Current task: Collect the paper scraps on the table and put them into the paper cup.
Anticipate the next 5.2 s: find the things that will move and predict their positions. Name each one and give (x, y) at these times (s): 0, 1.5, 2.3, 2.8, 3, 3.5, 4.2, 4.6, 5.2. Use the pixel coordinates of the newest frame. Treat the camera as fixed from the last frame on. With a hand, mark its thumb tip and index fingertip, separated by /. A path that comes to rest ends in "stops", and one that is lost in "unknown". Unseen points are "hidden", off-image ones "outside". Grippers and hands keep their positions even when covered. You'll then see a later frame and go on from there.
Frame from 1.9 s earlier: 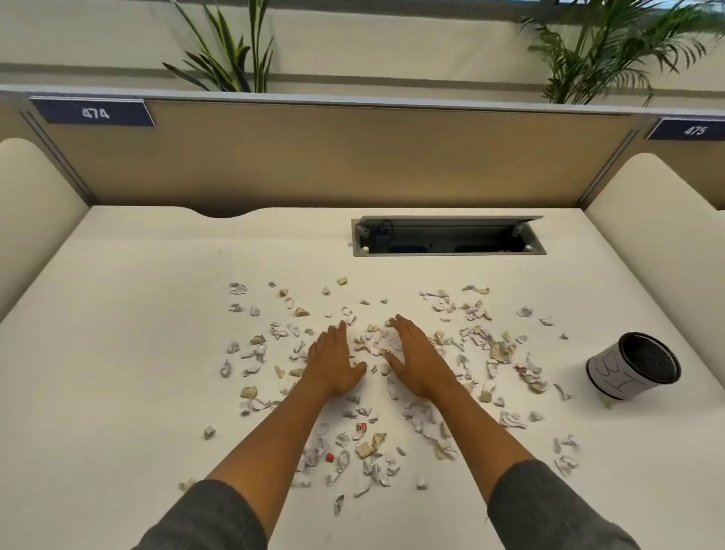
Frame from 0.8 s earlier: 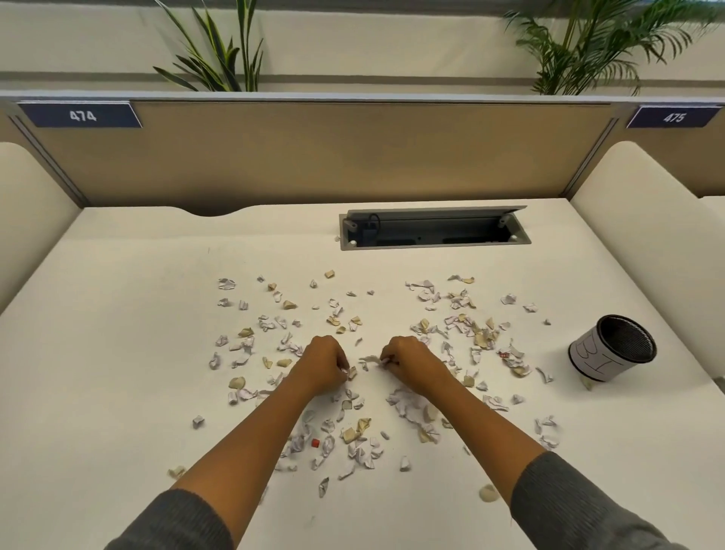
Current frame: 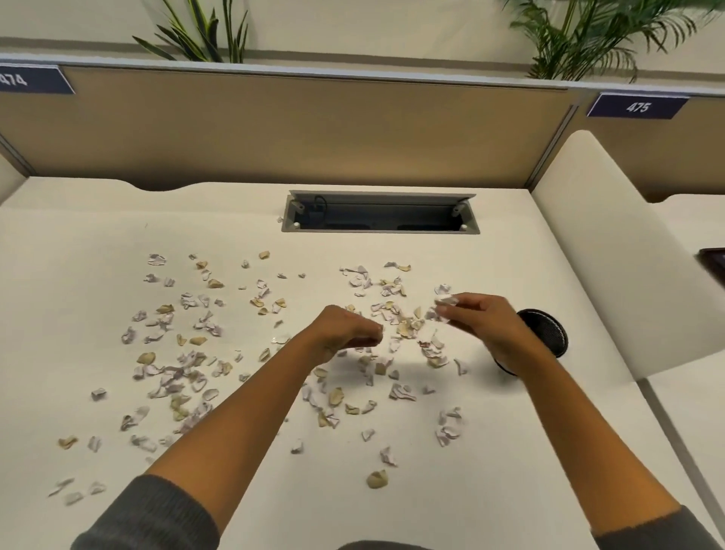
bunch of white paper scraps: (444, 302) (532, 343) hidden hidden hidden hidden hidden hidden hidden
bunch of white paper scraps: (449, 426) (449, 426) (449, 426) (449, 426) (451, 417) (437, 404) (432, 373) (477, 343) (533, 345)
left hand: (382, 337)/(379, 333) (476, 330)/(478, 320) (410, 371)/(426, 353) (378, 368)/(393, 364) (370, 370)/(377, 368) (365, 366)/(372, 358) (433, 351)/(436, 341) (398, 346)/(406, 346) (385, 354)/(391, 350)
right hand: (445, 312)/(442, 303) (530, 316)/(522, 309) (481, 391)/(482, 363) (466, 396)/(466, 385) (432, 428)/(446, 398) (438, 403)/(436, 405) (429, 359)/(412, 353) (485, 323)/(475, 319) (564, 304)/(538, 299)

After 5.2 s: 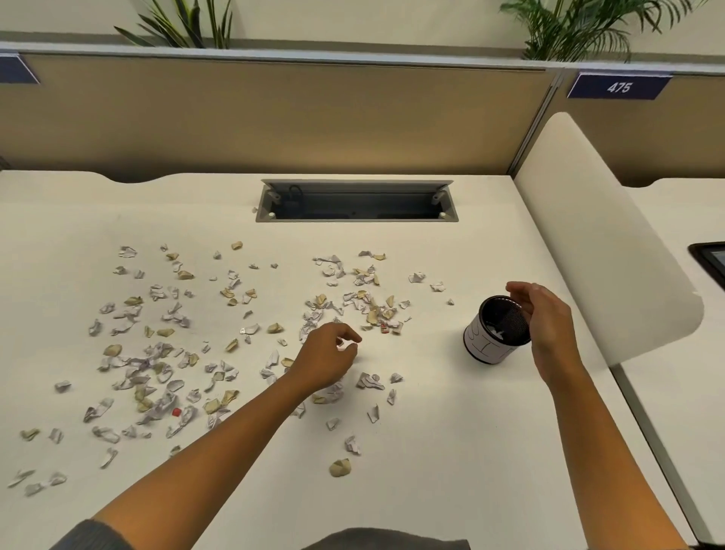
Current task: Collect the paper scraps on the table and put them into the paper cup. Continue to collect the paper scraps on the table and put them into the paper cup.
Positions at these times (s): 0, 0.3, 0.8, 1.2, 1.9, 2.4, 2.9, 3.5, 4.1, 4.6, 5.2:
bunch of white and yellow paper scraps: (387, 316) (387, 316) (383, 310) (373, 327) (462, 296) (509, 321) hidden hidden hidden hidden hidden
bunch of white paper scraps: hidden hidden (317, 313) (310, 324) (359, 328) (460, 320) (499, 320) hidden hidden hidden hidden
bunch of white paper scraps: hidden hidden hidden hidden hidden hidden hidden hidden (340, 339) (316, 345) (319, 339)
bunch of crumpled paper scraps: hidden hidden hidden hidden hidden hidden hidden hidden (367, 297) (336, 362) (348, 372)
left hand: (351, 343)/(358, 339) (325, 339)/(317, 305) (310, 337)/(321, 330) (305, 338)/(312, 334) (363, 326)/(359, 319) (466, 320)/(461, 312) (500, 305)/(511, 300) (372, 317)/(372, 287) (318, 337)/(340, 322) (304, 344)/(312, 341) (316, 343)/(319, 340)
right hand: (530, 290)/(505, 285) (464, 281)/(455, 277) (373, 324)/(385, 294) (384, 330)/(375, 329) (463, 292)/(463, 291) (514, 320)/(512, 299) (533, 310)/(528, 290) (434, 283)/(425, 271) (371, 311)/(372, 285) (320, 383)/(324, 339) (350, 371)/(344, 373)

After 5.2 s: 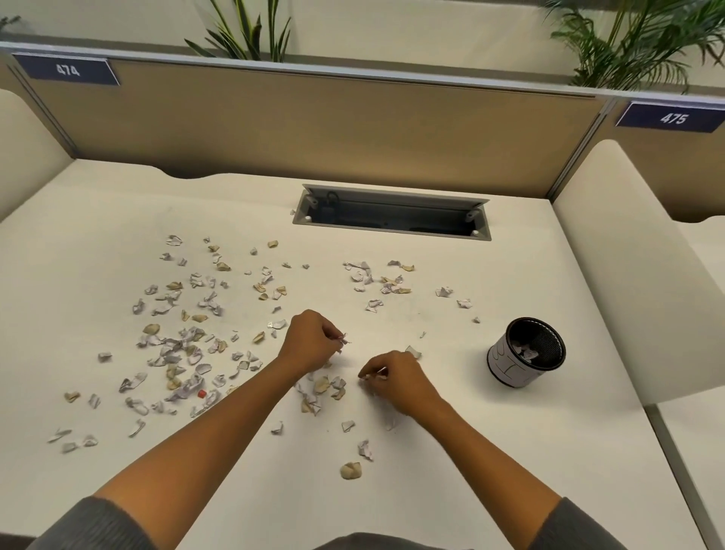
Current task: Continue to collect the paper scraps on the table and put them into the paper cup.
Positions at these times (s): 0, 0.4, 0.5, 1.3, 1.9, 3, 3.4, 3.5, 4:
bunch of white paper scraps: (342, 340) (380, 338) (398, 338) (538, 327) (525, 349) hidden hidden hidden hidden
bunch of crumpled paper scraps: (367, 376) (456, 342) (502, 331) (549, 340) hidden hidden hidden hidden hidden
handful of white and yellow paper scraps: hidden hidden hidden hidden (405, 396) (366, 445) (365, 429) (374, 412) (356, 365)
bunch of crumpled paper scraps: hidden hidden hidden hidden hidden (316, 395) (313, 392) (316, 392) (305, 363)
left hand: (339, 344)/(343, 341) (378, 343)/(381, 341) (394, 344)/(397, 341) (527, 330)/(531, 326) (455, 309)/(478, 308) (316, 415)/(335, 376) (309, 398)/(318, 395) (312, 399)/(318, 396) (304, 369)/(305, 354)
right hand: (370, 376)/(363, 377) (462, 337)/(457, 331) (499, 328)/(495, 322) (563, 343)/(547, 325) (554, 332)/(535, 313) (343, 474)/(351, 423) (359, 432)/(355, 428) (363, 422)/(359, 420) (353, 367)/(350, 362)

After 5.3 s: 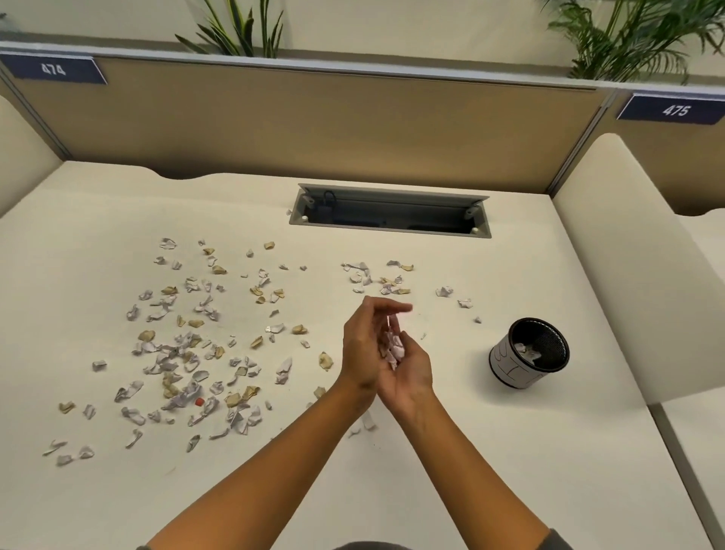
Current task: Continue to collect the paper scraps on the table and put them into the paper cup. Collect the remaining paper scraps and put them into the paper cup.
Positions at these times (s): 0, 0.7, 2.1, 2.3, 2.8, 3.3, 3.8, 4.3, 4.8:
handful of white and yellow paper scraps: (393, 348) (543, 327) (529, 357) hidden hidden hidden hidden hidden hidden
bunch of white paper scraps: hidden (361, 274) (381, 288) (380, 296) (370, 318) (375, 321) (409, 324) (525, 328) (540, 353)
bunch of white paper scraps: hidden (451, 295) hidden (403, 285) (392, 291) (424, 308) (536, 325) (536, 350) hidden
left hand: (376, 300)/(403, 311) (341, 317)/(356, 315) (387, 309)/(378, 275) (368, 304)/(376, 290) (359, 318)/(364, 326) (360, 319)/(366, 321) (395, 327)/(402, 328) (513, 333)/(517, 333) (530, 340)/(549, 329)
right hand: (394, 330)/(390, 314) (568, 305)/(541, 299) (406, 287)/(426, 272) (399, 291)/(414, 270) (404, 295)/(397, 296) (420, 313)/(417, 311) (533, 324)/(533, 323) (559, 329)/(555, 320) (571, 332)/(560, 317)

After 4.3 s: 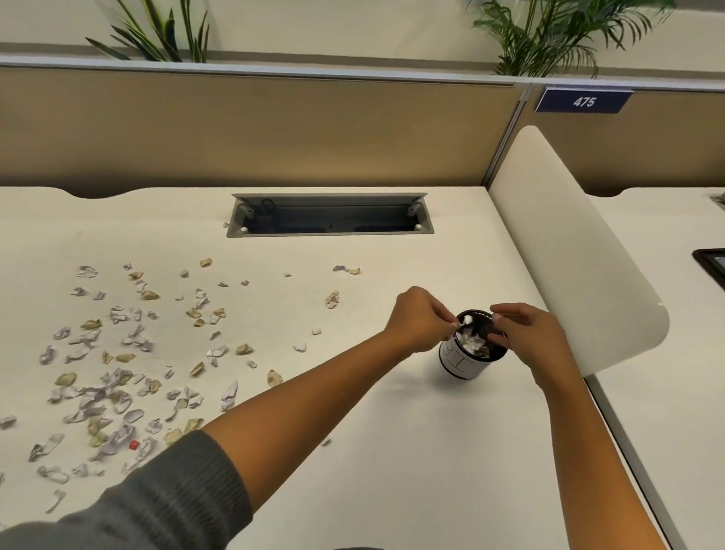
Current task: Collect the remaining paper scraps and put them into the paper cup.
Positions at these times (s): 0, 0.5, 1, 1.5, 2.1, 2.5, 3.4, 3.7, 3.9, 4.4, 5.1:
bunch of white paper scraps: (463, 322) (480, 345) hidden hidden hidden hidden hidden hidden hidden hidden hidden
small bunch of white and yellow paper scraps: (347, 270) (347, 270) (347, 270) (347, 270) (347, 270) (351, 267) (325, 322) (336, 344) (322, 350) (349, 347) (471, 340)
left hand: (453, 329)/(457, 328) (470, 333)/(487, 320) (328, 335)/(336, 314) (297, 362)/(317, 344) (289, 353)/(298, 356) (282, 340)/(290, 337) (279, 345)/(286, 343) (285, 353)/(294, 349) (311, 354)/(318, 349) (306, 338)/(322, 326) (291, 347)/(308, 339)
right hand: (497, 319)/(491, 310) (508, 320)/(495, 307) (422, 329)/(406, 318) (380, 347)/(368, 349) (372, 313)/(359, 314) (361, 268)/(359, 259) (333, 327)/(328, 327) (339, 346)/(330, 346) (325, 350)/(319, 345) (352, 341)/(347, 339) (488, 320)/(467, 316)

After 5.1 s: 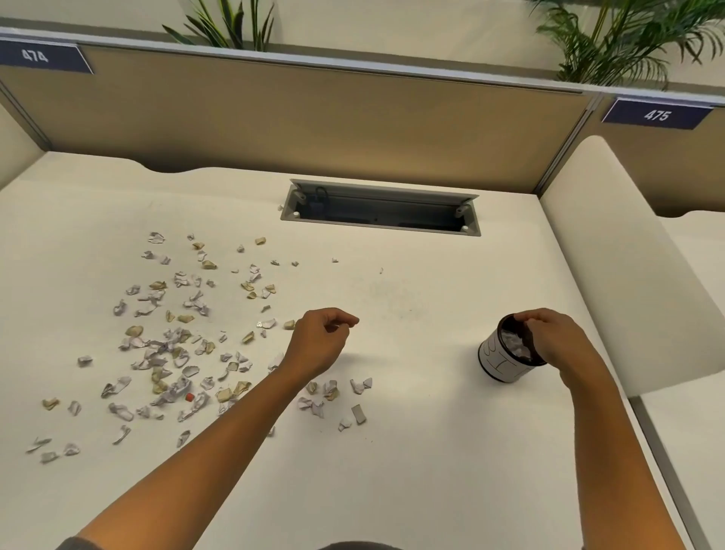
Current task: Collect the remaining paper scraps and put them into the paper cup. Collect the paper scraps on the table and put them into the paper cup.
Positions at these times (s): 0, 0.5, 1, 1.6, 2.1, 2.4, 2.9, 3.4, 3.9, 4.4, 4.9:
bunch of crumpled paper scraps: hidden (310, 396) (307, 386) (311, 372) (302, 348) (328, 347) (422, 335) (527, 318) (519, 340) hidden hidden
bunch of white paper scraps: hidden (353, 395) (345, 389) (332, 386) (324, 394) (342, 398) (494, 332) (533, 324) (522, 343) hidden hidden
left hand: (341, 325)/(358, 321) (310, 368)/(312, 335) (310, 416)/(329, 352) (305, 375)/(312, 377) (300, 358)/(305, 356) (324, 353)/(328, 351) (420, 341)/(420, 341) (517, 323)/(523, 321) (502, 316)/(532, 309) (384, 288)/(406, 279) (240, 307)/(247, 289)
right hand: (537, 325)/(515, 319) (376, 369)/(382, 349) (329, 417)/(341, 382) (346, 385)/(344, 383) (312, 407)/(320, 390) (342, 402)/(340, 401) (494, 333)/(492, 331) (542, 322)/(527, 315) (552, 331)/(530, 313) (439, 295)/(425, 288) (298, 319)/(312, 308)

